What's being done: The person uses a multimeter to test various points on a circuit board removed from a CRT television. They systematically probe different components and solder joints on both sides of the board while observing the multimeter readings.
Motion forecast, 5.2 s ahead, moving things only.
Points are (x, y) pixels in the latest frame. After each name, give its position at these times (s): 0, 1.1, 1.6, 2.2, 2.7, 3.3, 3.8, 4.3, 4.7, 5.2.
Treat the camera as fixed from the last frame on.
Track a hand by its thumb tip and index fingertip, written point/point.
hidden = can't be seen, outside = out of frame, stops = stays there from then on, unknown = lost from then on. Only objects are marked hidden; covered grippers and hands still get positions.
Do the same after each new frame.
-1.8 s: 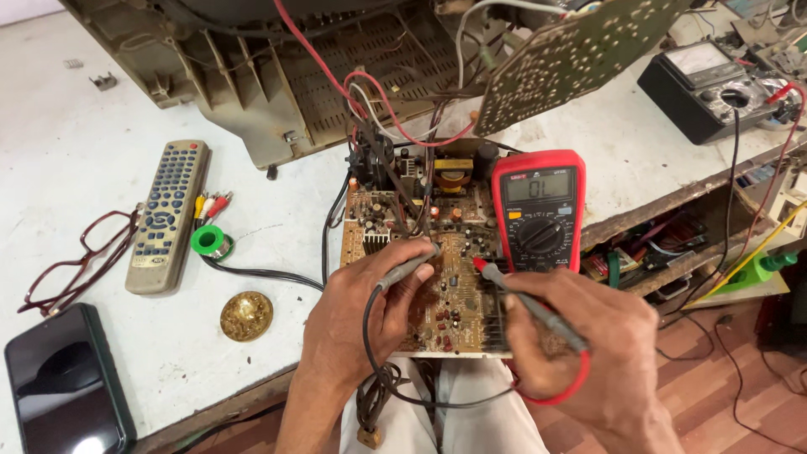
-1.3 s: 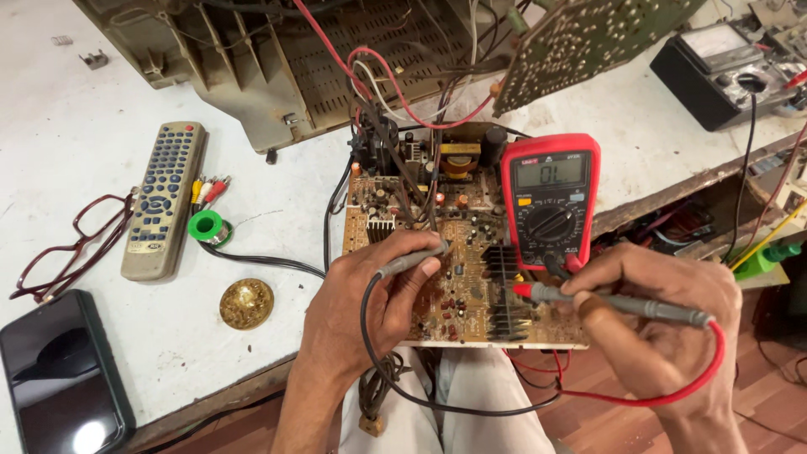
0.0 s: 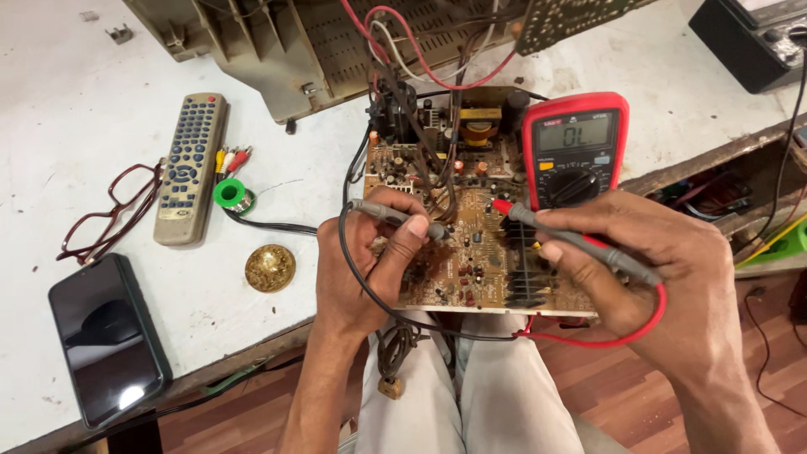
test probe with red lead: (576, 240) (523, 279) (518, 274) (518, 273) (517, 265) (500, 281) (502, 266) (523, 263) (524, 260) (545, 259)
test probe with black lead: (397, 218) (350, 229) (354, 227) (368, 227) (358, 222) (333, 224) (331, 224) (337, 221) (357, 214) (368, 213)
left hand: (421, 216)/(422, 223) (367, 219)/(372, 231) (371, 218)/(376, 228) (384, 221)/(388, 234) (376, 216)/(381, 227) (349, 208)/(358, 215) (344, 211)/(353, 221) (349, 210)/(357, 220) (372, 202)/(372, 213) (387, 204)/(383, 211)
right hand: (551, 252)/(547, 213) (484, 281)/(488, 266) (481, 281)/(482, 265) (481, 277)/(484, 264) (481, 271)/(480, 253) (476, 283)/(468, 258) (470, 268)/(471, 246) (497, 250)/(496, 245) (498, 240)/(498, 237) (502, 228)/(512, 227)

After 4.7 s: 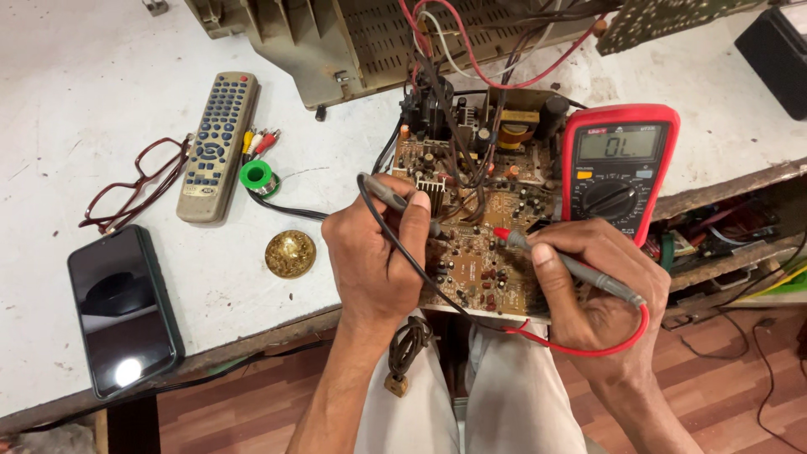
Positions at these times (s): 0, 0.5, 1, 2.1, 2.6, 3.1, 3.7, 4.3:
test probe with red lead: (567, 265) (588, 266) (570, 277) (555, 274) stops
test probe with black lead: (400, 204) (411, 204) (429, 206) stops
left hand: (417, 193)/(415, 204) (432, 197)/(426, 204) (455, 204)/(448, 213) (453, 203)/(451, 215) (458, 202)/(451, 212) stops
right hand: (542, 242)/(541, 239) (546, 231)/(554, 231) (528, 256)/(526, 237) (512, 259)/(512, 240) stops

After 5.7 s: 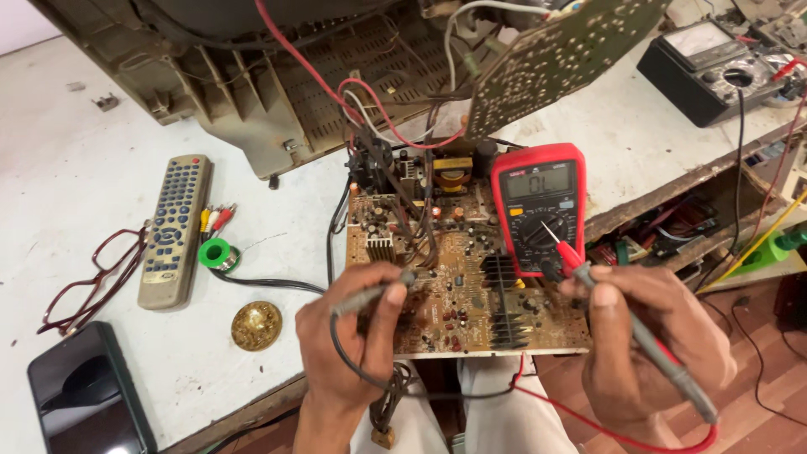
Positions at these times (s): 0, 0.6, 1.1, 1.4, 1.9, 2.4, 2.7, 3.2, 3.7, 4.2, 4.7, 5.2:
red digital multimeter: (540, 211) (547, 214) (646, 185) (649, 130) (639, 131) stops
test probe with red lead: (630, 325) (625, 232) (740, 210) (719, 147) (699, 159) (747, 175) (690, 251) (586, 278) (583, 249) (563, 242) (527, 225) (530, 209)
test probe with black lead: (373, 294) (378, 319) (381, 305) (401, 311) (417, 270) (444, 241) (456, 236) (463, 240) (439, 232) (446, 233) (427, 218) (435, 218)
left hand: (397, 281)/(396, 276) (406, 292)/(394, 293) (405, 289)/(391, 291) (432, 290)/(425, 279) (446, 258)/(440, 247) (475, 237)/(470, 226) (485, 232)/(477, 220) (485, 239)/(483, 225) (460, 225)/(449, 214) (464, 228)/(458, 207) (442, 211)/(433, 202) (446, 217)/(441, 199)
right hand: (611, 277)/(605, 274) (558, 234)/(609, 180) (670, 187)/(704, 146) (673, 132)/(693, 101) (662, 138)/(673, 118) (729, 150)/(750, 124) (683, 213)/(688, 168) (561, 262)/(545, 233) (551, 235)/(555, 217) (528, 229)/(530, 214) (503, 214)/(498, 204) (508, 196)/(500, 206)

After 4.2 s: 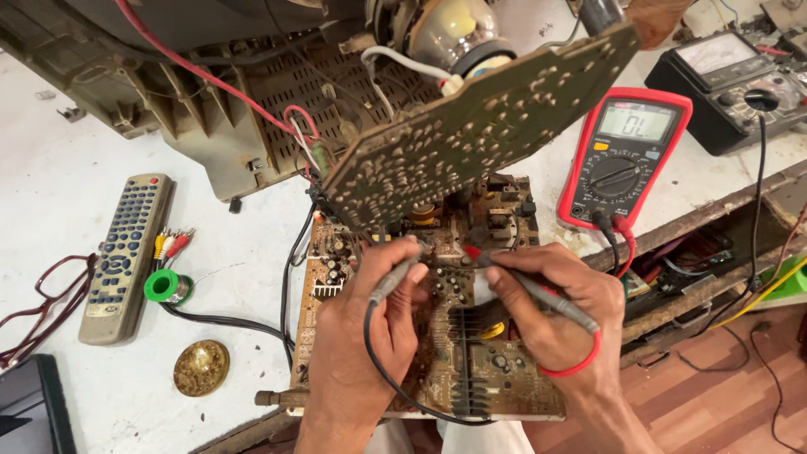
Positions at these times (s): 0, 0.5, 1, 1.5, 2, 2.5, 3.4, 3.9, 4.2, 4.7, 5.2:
test probe with red lead: (530, 288) (493, 265) (497, 247) (490, 241) (484, 234) (487, 235) (489, 234) (488, 235) (494, 234) (497, 225) (489, 224)
test probe with black lead: (396, 276) (377, 259) (387, 258) (391, 257) (393, 261) (393, 261) (393, 258) (392, 258) (397, 257) (382, 256) (386, 254)
left hand: (417, 271)/(411, 247) (394, 251)/(385, 240) (400, 256)/(394, 237) (400, 258)/(397, 239) (399, 260)/(402, 236) (394, 266)/(401, 237) (399, 263)/(400, 240) (396, 262)/(400, 239) (397, 266)/(402, 237) (391, 254)/(390, 246) (397, 259)/(395, 247)
right hand: (492, 271)/(495, 254) (466, 253)/(464, 240) (473, 232)/(465, 242) (465, 228)/(459, 245) (463, 223)/(457, 244) (464, 222)/(460, 244) (466, 221)/(460, 244) (465, 221)/(460, 242) (477, 220)/(462, 230) (477, 211)/(467, 225) (469, 210)/(459, 228)

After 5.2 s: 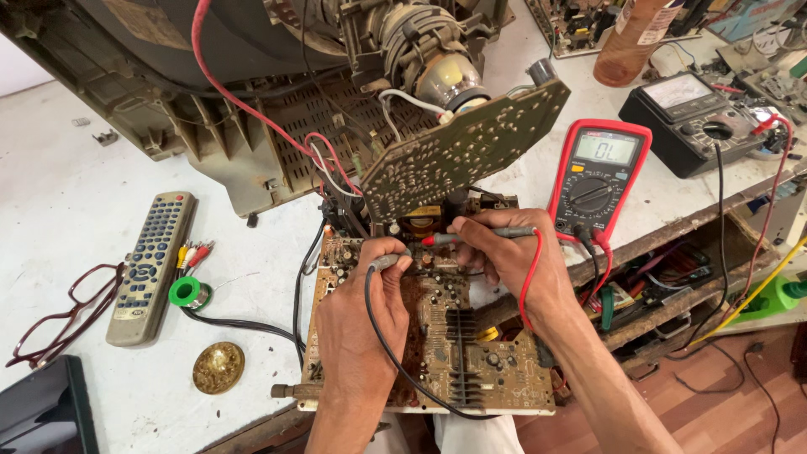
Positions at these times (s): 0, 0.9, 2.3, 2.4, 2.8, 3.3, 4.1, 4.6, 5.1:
test probe with red lead: (479, 235) (475, 238) (501, 257) (500, 256) (500, 256) (500, 251) (518, 255) (526, 334) (524, 381)
test probe with black lead: (388, 261) (384, 266) (403, 261) (404, 262) (405, 263) (407, 262) (363, 305) (298, 393) (333, 431)
brown TV main circuit board: (431, 303) (431, 303) (431, 303) (431, 303) (431, 303) (431, 303) (431, 303) (401, 322) (396, 321)
left hand: (398, 265)/(396, 254) (393, 270)/(393, 257) (417, 262)/(413, 251) (418, 262)/(414, 251) (417, 262)/(415, 251) (424, 261)/(416, 253) (386, 284)/(378, 268) (316, 358)/(313, 345) (333, 426)/(344, 409)
right hand: (461, 223)/(453, 239) (459, 224)/(452, 243) (480, 242)/(472, 258) (479, 242)/(473, 259) (478, 241)/(472, 262) (478, 237)/(474, 255) (499, 238)/(492, 241) (504, 321)/(501, 301) (506, 364)/(512, 339)

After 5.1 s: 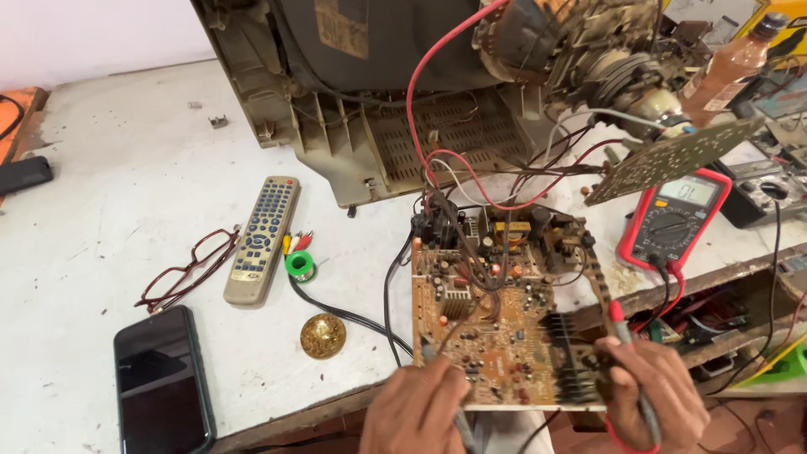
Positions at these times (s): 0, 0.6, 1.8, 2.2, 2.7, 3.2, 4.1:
test probe with red lead: (633, 372) (676, 347) hidden hidden outside (607, 352) (569, 340)
test probe with black lead: (449, 397) (505, 408) (373, 338) (381, 350) (393, 343) (401, 302) (416, 297)
brown TV main circuit board: (504, 309) (520, 320) (514, 314) stops
left hand: (452, 391)/(457, 380) (540, 433)/(533, 443) (380, 354)/(380, 322) (384, 358)/(377, 327) (412, 338)/(398, 316) (421, 305)/(427, 291) (441, 295)/(441, 286)
right hand: (617, 356)/(619, 336) (658, 349)/(661, 334) (735, 374)/(732, 357) outside (740, 410)/(739, 384) (575, 317)/(565, 331) (536, 323)/(538, 314)

